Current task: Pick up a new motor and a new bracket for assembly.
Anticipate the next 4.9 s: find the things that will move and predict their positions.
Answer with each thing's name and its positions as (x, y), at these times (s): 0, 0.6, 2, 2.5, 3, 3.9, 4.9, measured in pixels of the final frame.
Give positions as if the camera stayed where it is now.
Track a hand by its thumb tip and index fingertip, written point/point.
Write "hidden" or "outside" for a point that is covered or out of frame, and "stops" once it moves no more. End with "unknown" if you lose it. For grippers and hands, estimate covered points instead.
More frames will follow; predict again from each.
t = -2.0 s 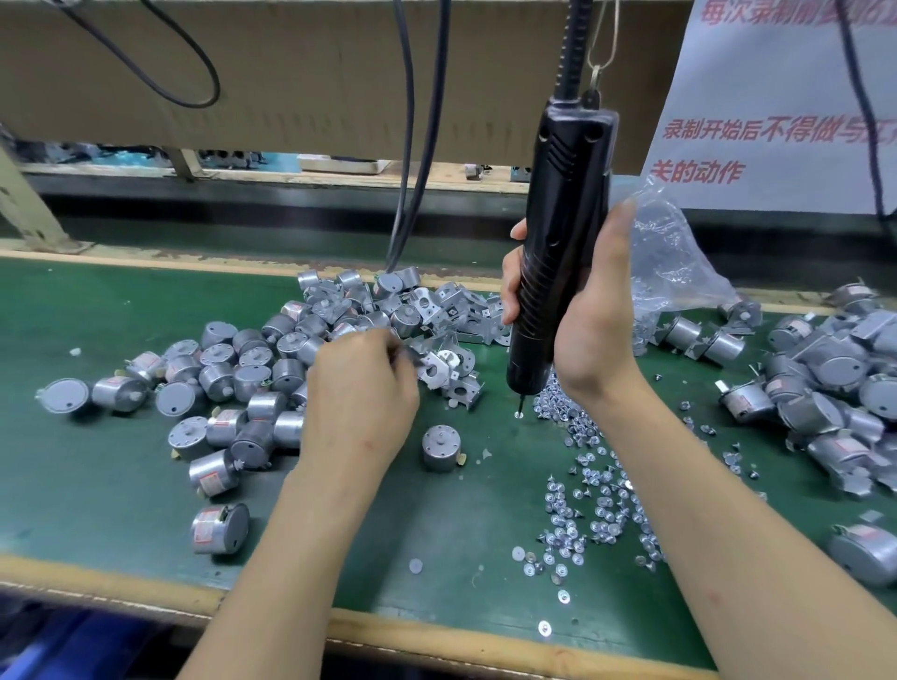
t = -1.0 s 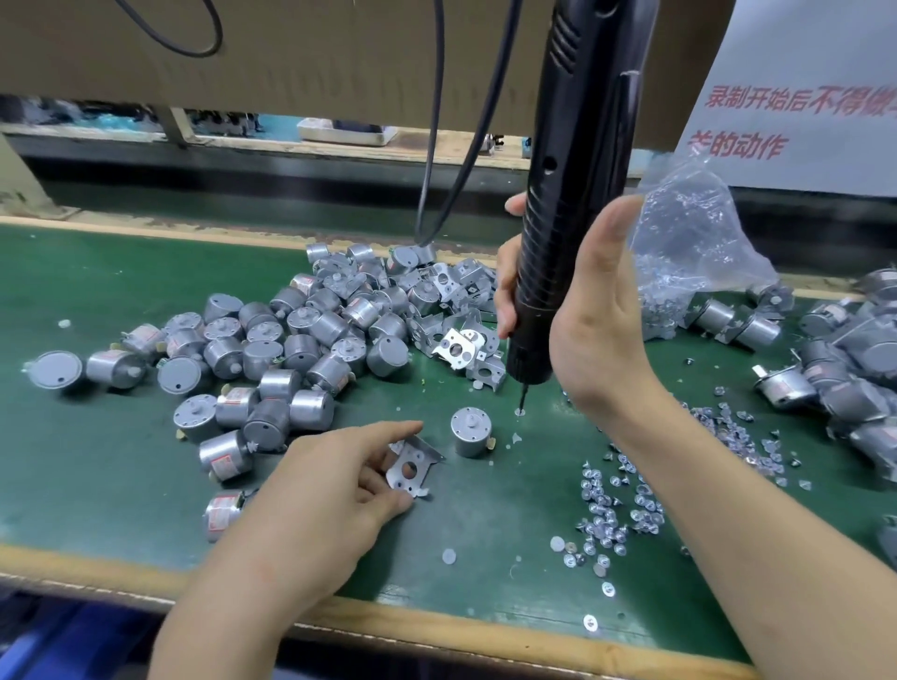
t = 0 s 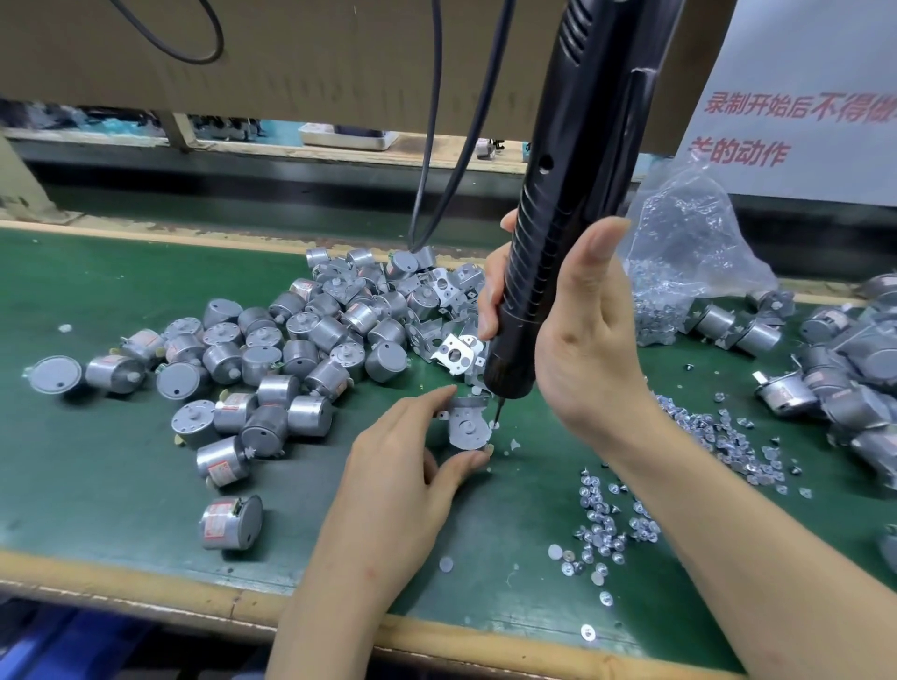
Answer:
black electric screwdriver: (569, 175) (569, 185) (521, 213) (511, 222) (525, 217) (623, 214) (614, 218)
small silver screw: (496, 425) (482, 431) (472, 444) (474, 445) (474, 441) hidden hidden
left hand: (488, 449)/(463, 383) (486, 448)/(465, 400) (495, 462)/(470, 409) (481, 447)/(468, 415) (482, 444)/(466, 406) (488, 452)/(472, 411) (488, 455)/(473, 416)
right hand: (595, 213)/(497, 254) (592, 216)/(490, 249) (537, 237)/(448, 270) (523, 238)/(442, 280) (554, 239)/(452, 289) (683, 186)/(563, 273) (674, 201)/(558, 280)

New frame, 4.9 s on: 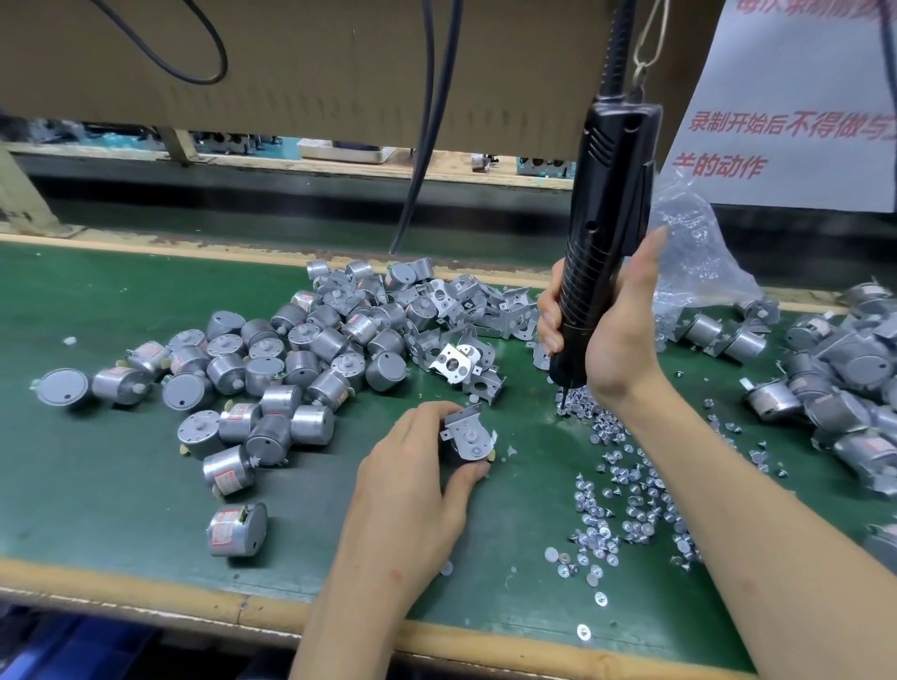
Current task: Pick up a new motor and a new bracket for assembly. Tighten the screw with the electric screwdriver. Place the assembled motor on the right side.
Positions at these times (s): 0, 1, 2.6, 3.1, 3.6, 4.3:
black electric screwdriver: (603, 236) (525, 209) (594, 208) (606, 205) (619, 201) (586, 242)
silver cylindrical motor: (471, 444) (476, 449) (480, 430) (874, 318) hidden hidden
metal mounting bracket: (467, 432) (473, 440) (474, 421) (873, 304) hidden hidden
silver cylindrical motor: (385, 370) (385, 370) (385, 370) (385, 370) (385, 370) (425, 418)
left hand: (486, 461)/(471, 423) (487, 466)/(477, 422) (508, 450)/(479, 415) outside/(858, 294) (582, 340)/(579, 340) (443, 420)/(426, 388)
right hand: (656, 221)/(551, 293) (561, 236)/(460, 295) (650, 232)/(529, 264) unknown

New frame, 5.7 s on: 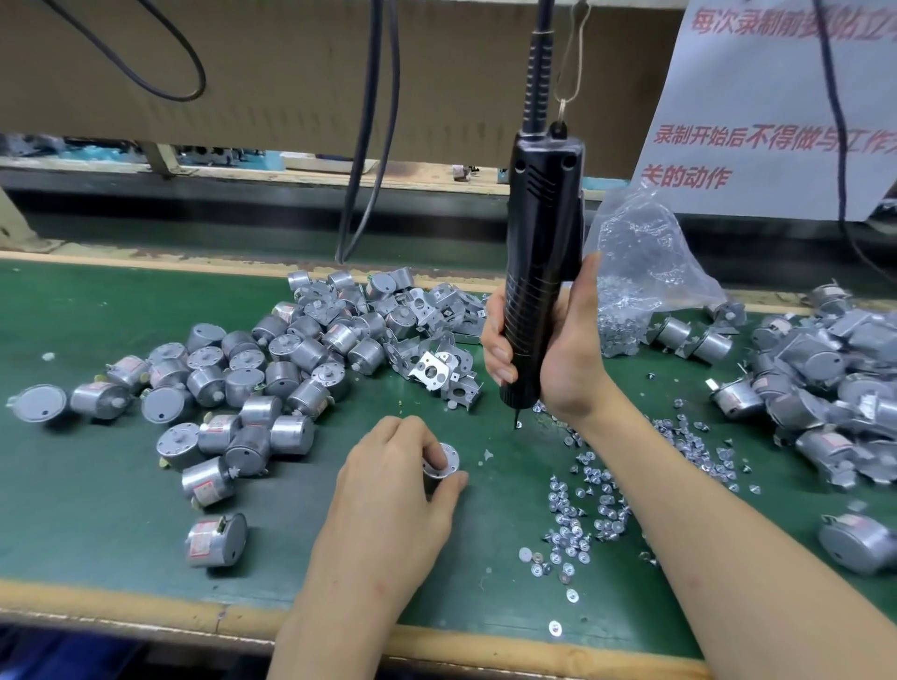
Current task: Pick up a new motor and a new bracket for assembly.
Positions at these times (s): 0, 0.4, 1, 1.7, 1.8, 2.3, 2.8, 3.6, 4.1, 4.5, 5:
black electric screwdriver: (540, 264) (547, 258) (554, 257) (553, 256) (552, 257) (553, 256) (544, 228) (505, 241) (495, 250) (491, 255) (475, 264)
metal mounting bracket: hidden hidden hidden (435, 370) (433, 369) (394, 384) (439, 437) (444, 452) (445, 453) stops
small silver screw: hidden hidden (524, 420) (526, 419) (526, 418) (524, 420) (498, 435) (455, 467) (450, 466) (447, 468) (445, 471)
left hand: (466, 465)/(440, 466) (467, 467)/(442, 467) (480, 463)/(447, 464) (433, 393)/(443, 355) (433, 390)/(450, 348) (411, 387)/(410, 358) (447, 470)/(419, 456) (448, 476)/(453, 427) (454, 475)/(456, 429) (454, 475)/(457, 431) (465, 484)/(457, 439)
right hand: (586, 249)/(493, 333) (594, 243)/(499, 326) (591, 251)/(507, 323) (600, 245)/(508, 322) (600, 243)/(506, 322) (599, 241)/(505, 322) (588, 238)/(476, 309) (550, 273)/(436, 334) (532, 267)/(429, 331) (525, 270)/(422, 329) (514, 286)/(416, 342)

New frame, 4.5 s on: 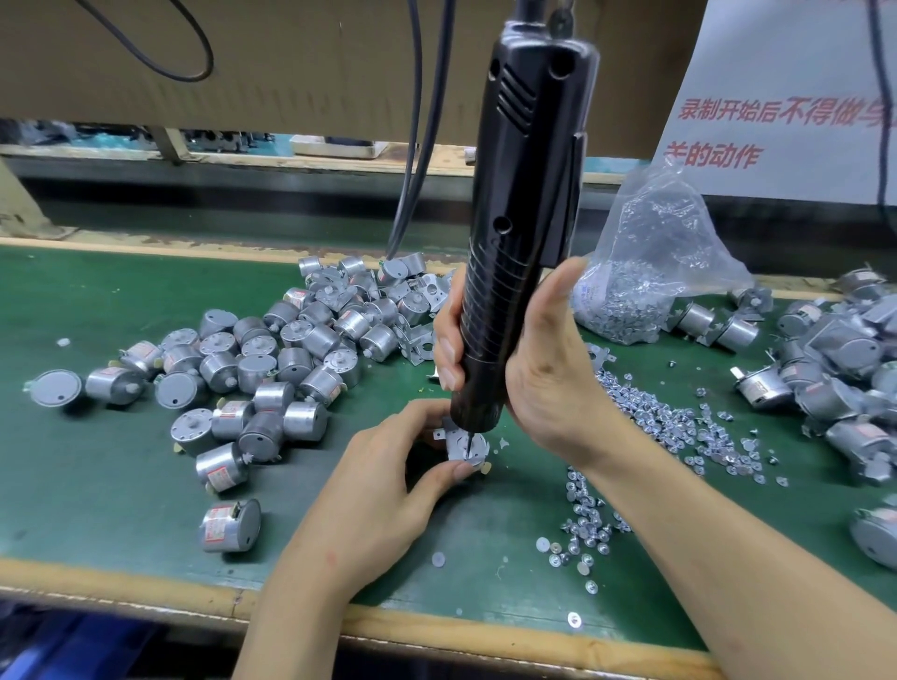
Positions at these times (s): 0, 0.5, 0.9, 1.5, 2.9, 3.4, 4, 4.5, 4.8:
black electric screwdriver: (514, 231) (497, 241) (526, 226) (566, 206) (604, 207) (612, 211) (604, 213) stops
silver cylindrical motor: (465, 453) (466, 455) (468, 454) (468, 447) hidden (452, 433) stops
metal mounting bracket: (461, 443) (463, 447) (464, 449) (463, 437) (449, 421) stops
left hand: (470, 463)/(473, 419) (481, 473)/(473, 427) (478, 466)/(463, 437) (479, 466)/(471, 426) (476, 435)/(483, 434) (479, 438)/(491, 450) (503, 459)/(499, 452) stops
right hand: (552, 246)/(440, 311) (542, 262)/(433, 325) unknown

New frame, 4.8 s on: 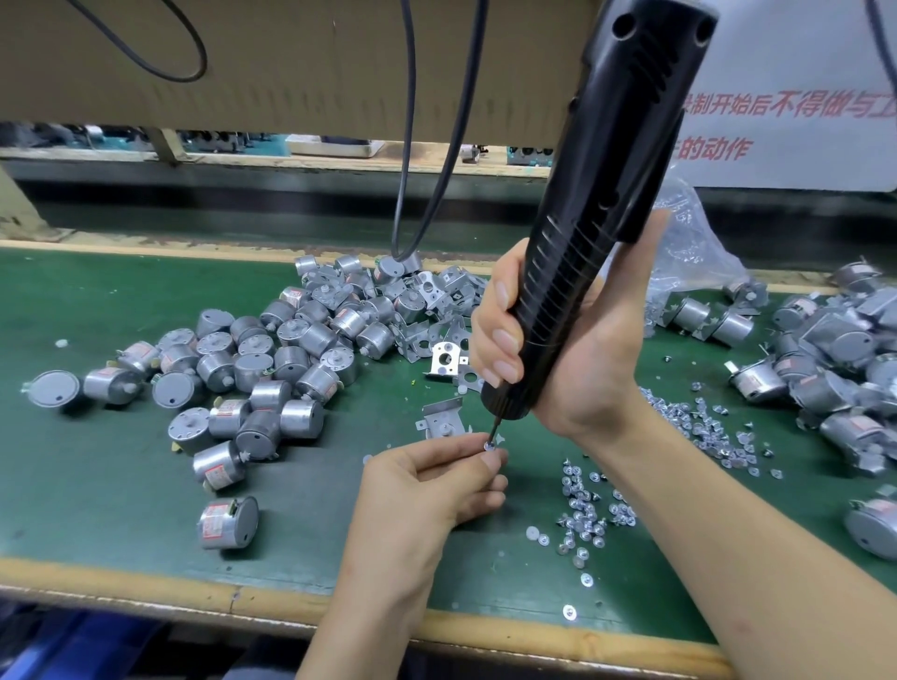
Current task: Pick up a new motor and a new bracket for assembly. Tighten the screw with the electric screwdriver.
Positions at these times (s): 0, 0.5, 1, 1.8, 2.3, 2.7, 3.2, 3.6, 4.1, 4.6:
black electric screwdriver: (586, 208) (582, 212) (559, 219) (523, 183) (484, 205) (469, 216) (465, 219) (478, 218) (563, 199) (535, 209)
silver cylindrical motor: (447, 429) (447, 429) (447, 429) (457, 442) (456, 444) (457, 444) (458, 445) (460, 446) (546, 379) outside
metal mounting bracket: (443, 418) (443, 418) (443, 418) (451, 431) (450, 434) (451, 434) (452, 436) (455, 436) (546, 354) hidden
left hand: (503, 454)/(493, 442) (506, 459)/(499, 435) (463, 428)/(421, 432) (472, 461)/(452, 412) (471, 461)/(452, 418) (471, 459)/(451, 414) (472, 456)/(449, 413) (478, 458)/(454, 415) (561, 378)/(537, 346) outside
right hand: (626, 217)/(497, 309) (623, 226)/(496, 316) (629, 209)/(488, 299) (560, 221)/(452, 268) (516, 226)/(424, 280) (495, 222)/(409, 289) (492, 232)/(416, 303) (500, 238)/(428, 304) (599, 203)/(521, 274) (573, 223)/(502, 274)

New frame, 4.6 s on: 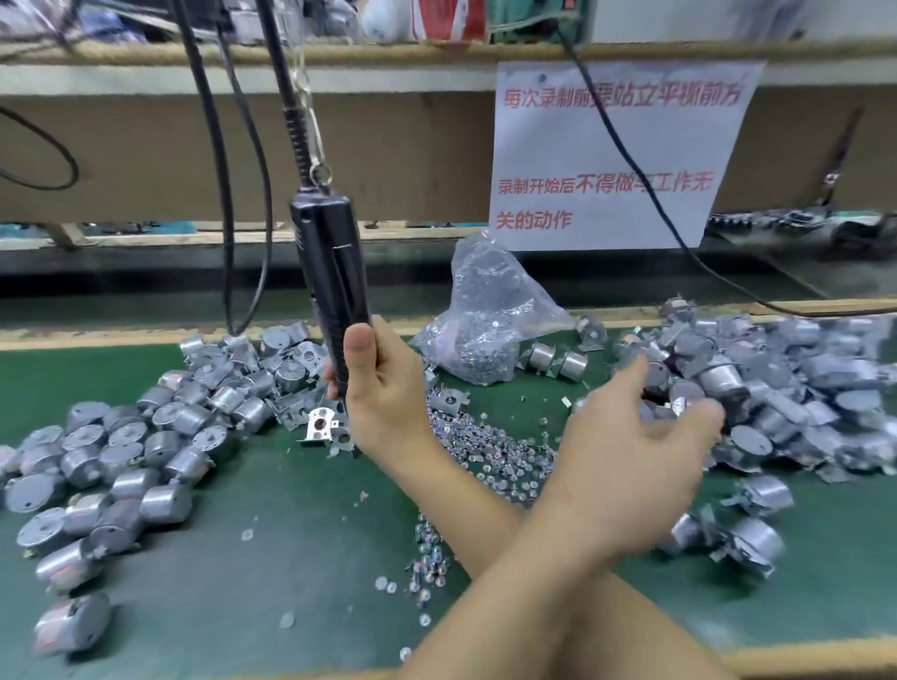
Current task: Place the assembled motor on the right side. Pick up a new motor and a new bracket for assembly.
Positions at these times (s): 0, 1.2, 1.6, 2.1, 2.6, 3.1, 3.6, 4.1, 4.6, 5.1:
black electric screwdriver: (336, 301) (374, 308) (381, 317) (378, 311) (374, 313) (367, 319) (365, 320) (361, 318) (358, 321) (350, 322)
silver cylindrical motor: hidden (235, 462) (337, 500) stops
metal mounting bracket: (321, 425) (321, 425) (321, 425) (321, 425) (321, 425) (321, 425) (321, 425) (319, 425) (297, 443) (260, 508)
left hand: (724, 401)/(651, 347) (241, 489)/(224, 464) (349, 527)/(340, 510) (347, 524)/(326, 504) (347, 517)/(331, 487) (345, 520)/(335, 479) (322, 458)/(327, 437) (303, 434)/(302, 436) (296, 451)/(294, 429) (278, 494)/(276, 475)
right hand: (349, 317)/(332, 351) (388, 278)/(353, 336) (394, 289)/(359, 343) (393, 284)/(353, 344) (387, 289)/(350, 342) (379, 295)/(346, 351) (376, 294)/(342, 351) (373, 293)/(338, 346) (367, 293)/(333, 350) (365, 297)/(329, 353)

